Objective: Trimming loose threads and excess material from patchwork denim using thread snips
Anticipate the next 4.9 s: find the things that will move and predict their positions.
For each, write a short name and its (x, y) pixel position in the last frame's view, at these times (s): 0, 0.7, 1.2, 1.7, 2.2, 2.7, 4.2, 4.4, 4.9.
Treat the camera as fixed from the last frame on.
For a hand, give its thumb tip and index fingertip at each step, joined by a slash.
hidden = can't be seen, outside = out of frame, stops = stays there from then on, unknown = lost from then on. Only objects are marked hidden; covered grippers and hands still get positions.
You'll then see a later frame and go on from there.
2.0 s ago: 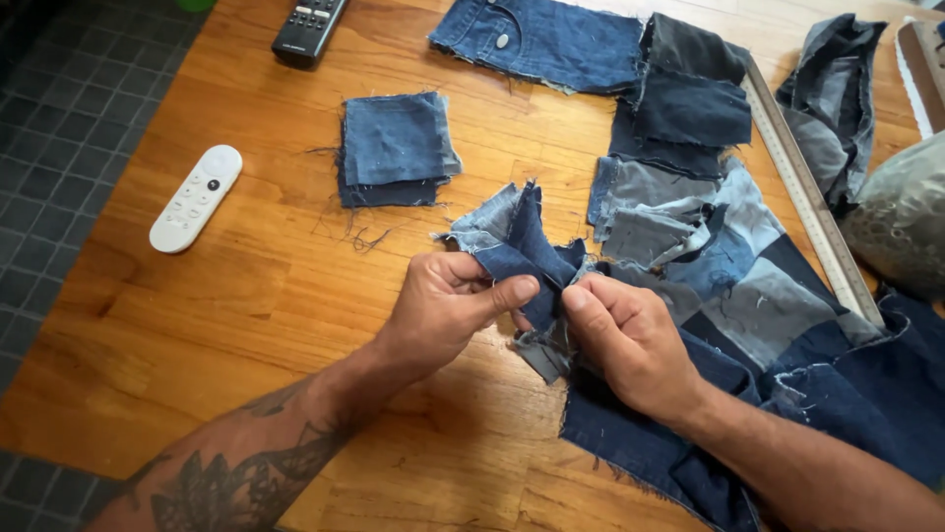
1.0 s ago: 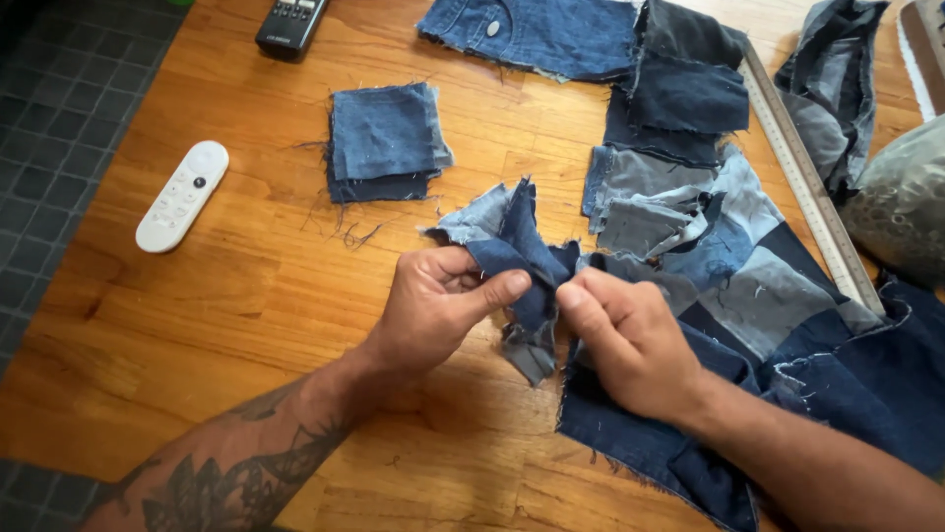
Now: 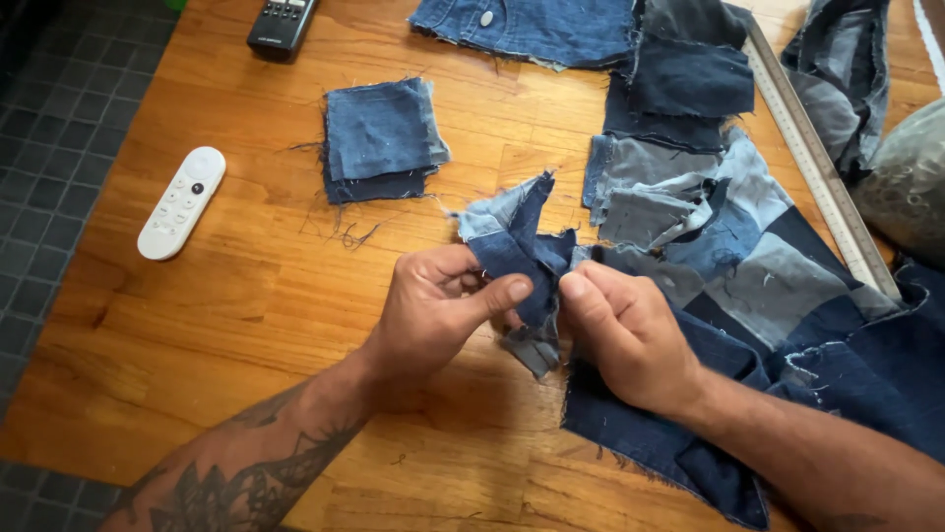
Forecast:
purple-handled thread snips: (555, 275) (562, 288) (564, 284) (556, 272) (603, 285) (606, 289) (561, 276) (553, 278) (565, 282)
left hand: (530, 289)/(523, 293) (531, 280)/(523, 278) (529, 284)/(522, 281) (533, 285)/(504, 317) (541, 322)/(534, 301) (533, 297)/(495, 313) (513, 249)/(512, 251) (521, 257)/(518, 255) (522, 266)/(523, 267)
right hand: (567, 277)/(584, 340) (568, 295)/(573, 318) (566, 287)/(571, 310) (567, 285)/(573, 314) (559, 287)/(576, 291) (564, 287)/(579, 296) (578, 281)/(564, 337) (569, 282)/(561, 340) (576, 277)/(578, 336)

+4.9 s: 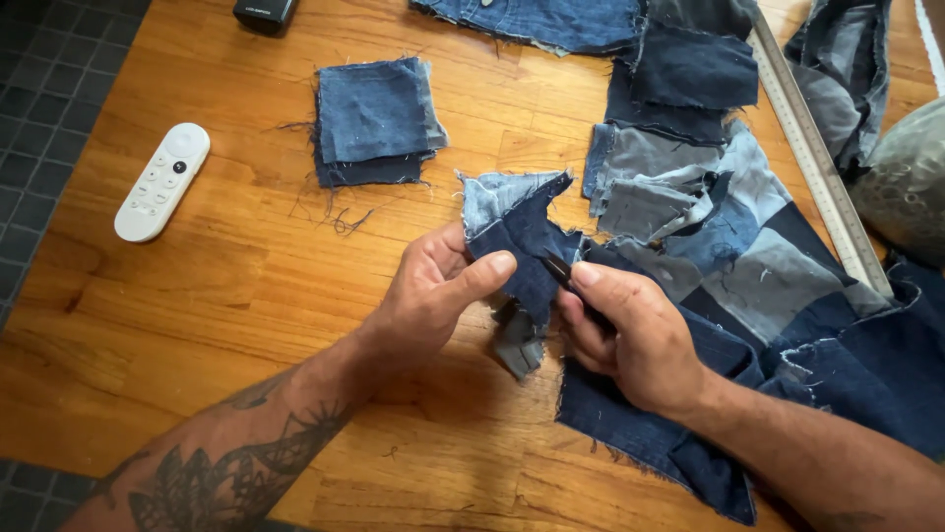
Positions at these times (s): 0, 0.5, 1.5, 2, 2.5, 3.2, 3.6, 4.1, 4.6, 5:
patchwork denim piece: (524, 248) (522, 251) (521, 250) (524, 250) (522, 251) (525, 253) (517, 252) (521, 248) (529, 274) (540, 277)
purple-handled thread snips: (564, 275) (550, 271) (547, 272) (548, 278) (551, 273) (552, 273) (554, 273) (583, 273) (613, 273) (629, 263)
left hand: (521, 258)/(522, 259) (528, 248)/(519, 260) (536, 267)/(510, 287) (538, 271)/(512, 295) (541, 273)/(519, 294) (540, 275)/(491, 312) (530, 271)/(473, 310) (533, 274)/(515, 266) (544, 312)/(540, 306) (542, 307)/(575, 252)
right hand: (575, 270)/(576, 330) (564, 272)/(563, 326) (566, 275)/(577, 339) (567, 275)/(578, 336) (569, 272)/(571, 335) (568, 276)/(572, 327) (568, 280)/(562, 336) (602, 254)/(598, 280) (569, 267)/(598, 280) (588, 250)/(604, 268)

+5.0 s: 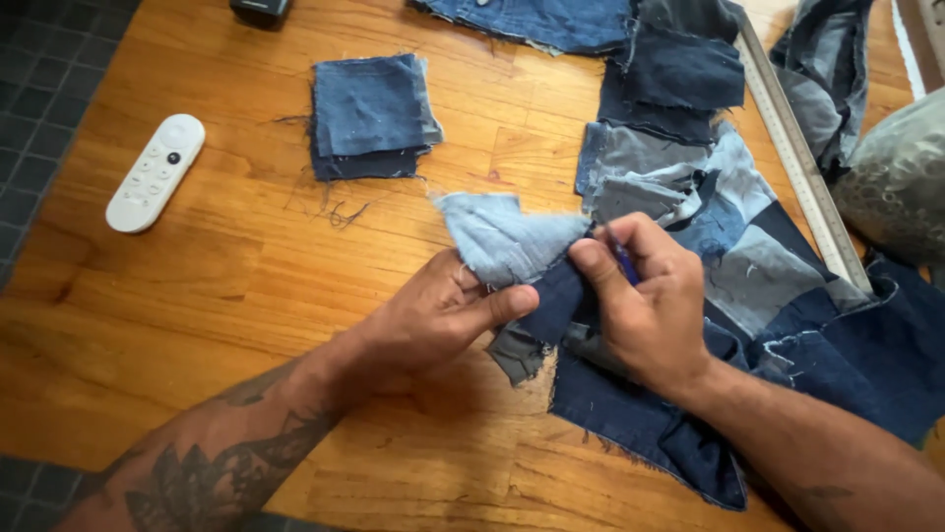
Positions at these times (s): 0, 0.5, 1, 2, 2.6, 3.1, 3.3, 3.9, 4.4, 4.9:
patchwork denim piece: (534, 269) (523, 256) (517, 252) (519, 271) (532, 272) (525, 256) (526, 259) (519, 254) stops
purple-handled thread snips: (620, 256) (586, 260) (551, 264) (605, 257) (636, 252) (614, 271) (617, 256) (583, 265) (556, 272) (555, 270)
left hand: (537, 297)/(569, 244) (531, 255)/(532, 256) (514, 256)/(524, 235) (537, 307)/(561, 256) (528, 295)/(556, 254) (523, 277)/(526, 263) (526, 280)/(550, 256) (509, 254)/(520, 239) (515, 259)/(514, 257) (521, 268)/(520, 251)
right hand: (581, 243)/(596, 261) (596, 253)/(579, 323) (565, 263)/(571, 337) (552, 265)/(578, 285) (582, 244)/(616, 280) (560, 273)/(570, 262) (557, 265)/(566, 267) (670, 272)/(612, 303) (576, 268)/(579, 336) (575, 275)/(580, 328)

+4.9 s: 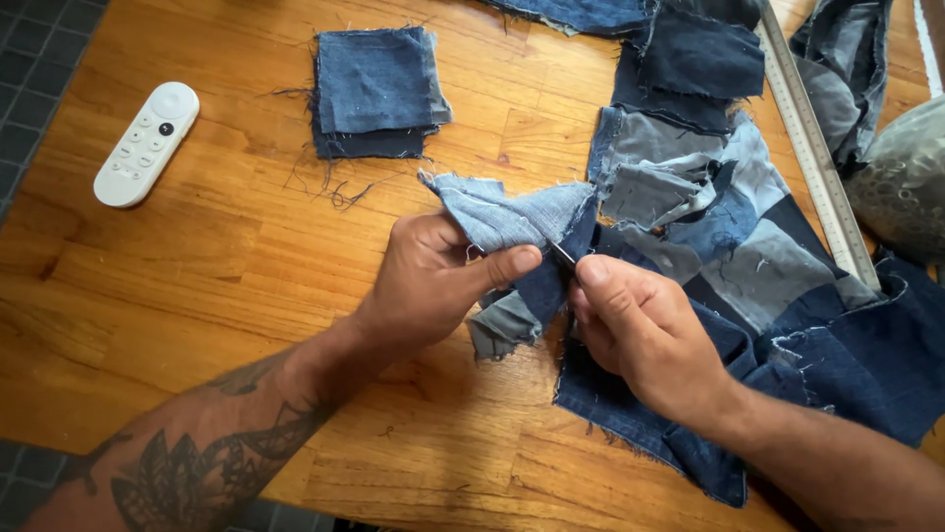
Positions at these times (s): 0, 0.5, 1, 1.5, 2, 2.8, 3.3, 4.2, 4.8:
patchwork denim piece: (532, 239) (532, 246) (515, 244) (537, 272) (543, 258) (532, 244) (527, 248) stops
purple-handled thread snips: (569, 260) (578, 259) (593, 265) (621, 252) (630, 257) (565, 275) (562, 271) (577, 269) (557, 277)
left hand: (534, 257)/(533, 240) (537, 263)/(537, 238) (535, 262)/(528, 243) (558, 332)/(559, 288) (549, 294)/(574, 258) (530, 259)/(546, 230) (538, 272)/(555, 241) (538, 283)/(553, 266) (537, 286)/(541, 273)
right hand: (590, 266)/(592, 320) (597, 267)/(606, 326) (554, 267)/(566, 280) (566, 265)/(588, 286) (583, 248)/(617, 264) (582, 278)/(604, 340) (578, 272)/(601, 331) (594, 259)/(604, 326) (573, 292)/(586, 322)

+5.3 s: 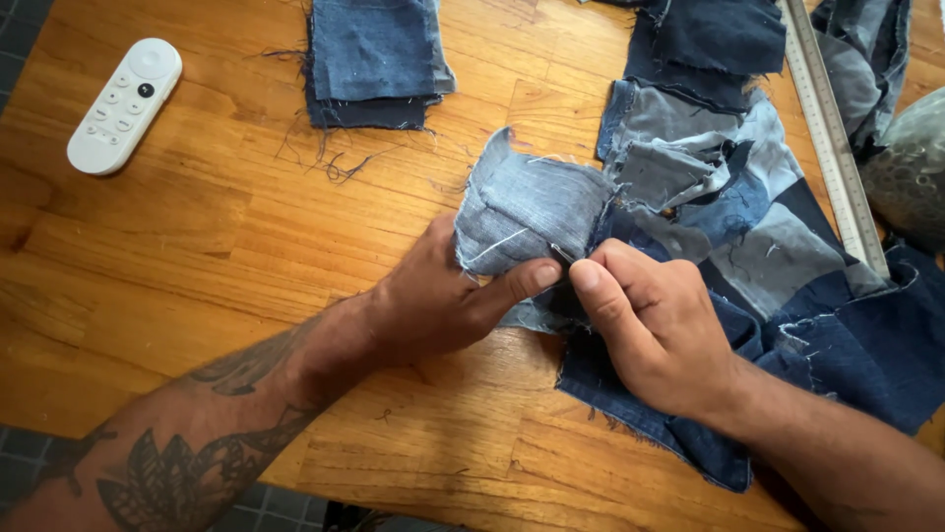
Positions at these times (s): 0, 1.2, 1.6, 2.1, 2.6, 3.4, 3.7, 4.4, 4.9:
patchwork denim piece: (537, 231) (544, 234) (544, 254) (569, 257) (553, 252) (551, 241) stops
purple-handled thread snips: (565, 257) (563, 259) (635, 250) (660, 222) (629, 231) (580, 246) (563, 251) (565, 254) (561, 260)
left hand: (549, 271)/(539, 275) (550, 280)/(516, 284) (565, 312)/(557, 289) (562, 278)/(574, 274) (549, 242)/(528, 263) (547, 244)/(528, 260) (549, 254)/(536, 256) (554, 261)/(518, 272) (557, 269)/(522, 273)
right hand: (585, 269)/(611, 316) (580, 276)/(592, 310) (569, 259)/(566, 211) (598, 225)/(617, 247) (682, 257)/(628, 261) (598, 247)/(611, 314) (578, 261)/(617, 311) (584, 258)/(606, 315) (574, 264)/(631, 315)

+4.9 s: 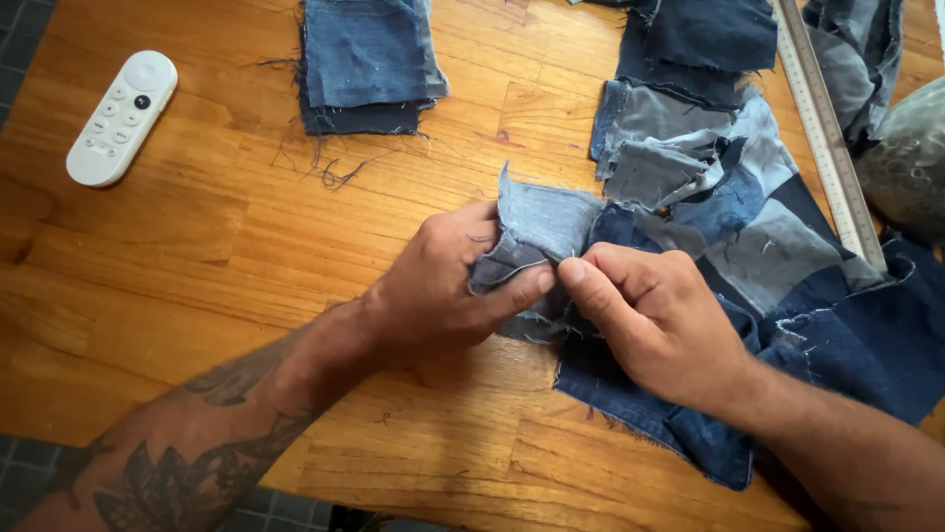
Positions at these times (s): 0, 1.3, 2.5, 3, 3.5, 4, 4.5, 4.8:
purple-handled thread snips: (554, 263) (556, 259) (555, 253) (556, 255) (551, 262) (561, 255) (561, 243) (567, 238)
left hand: (549, 273)/(515, 278) (549, 285)/(535, 266) (549, 265)/(516, 282) (547, 263)/(537, 274) (552, 273)/(535, 288) (533, 231)/(547, 223) (527, 227)/(533, 259) (526, 223)/(508, 281)
right hand: (567, 267)/(624, 317) (570, 270)/(613, 320) (573, 261)/(613, 315) (573, 257)/(607, 319) (565, 267)/(615, 318) (578, 253)/(603, 313) (580, 242)/(604, 310) (583, 238)/(611, 306)

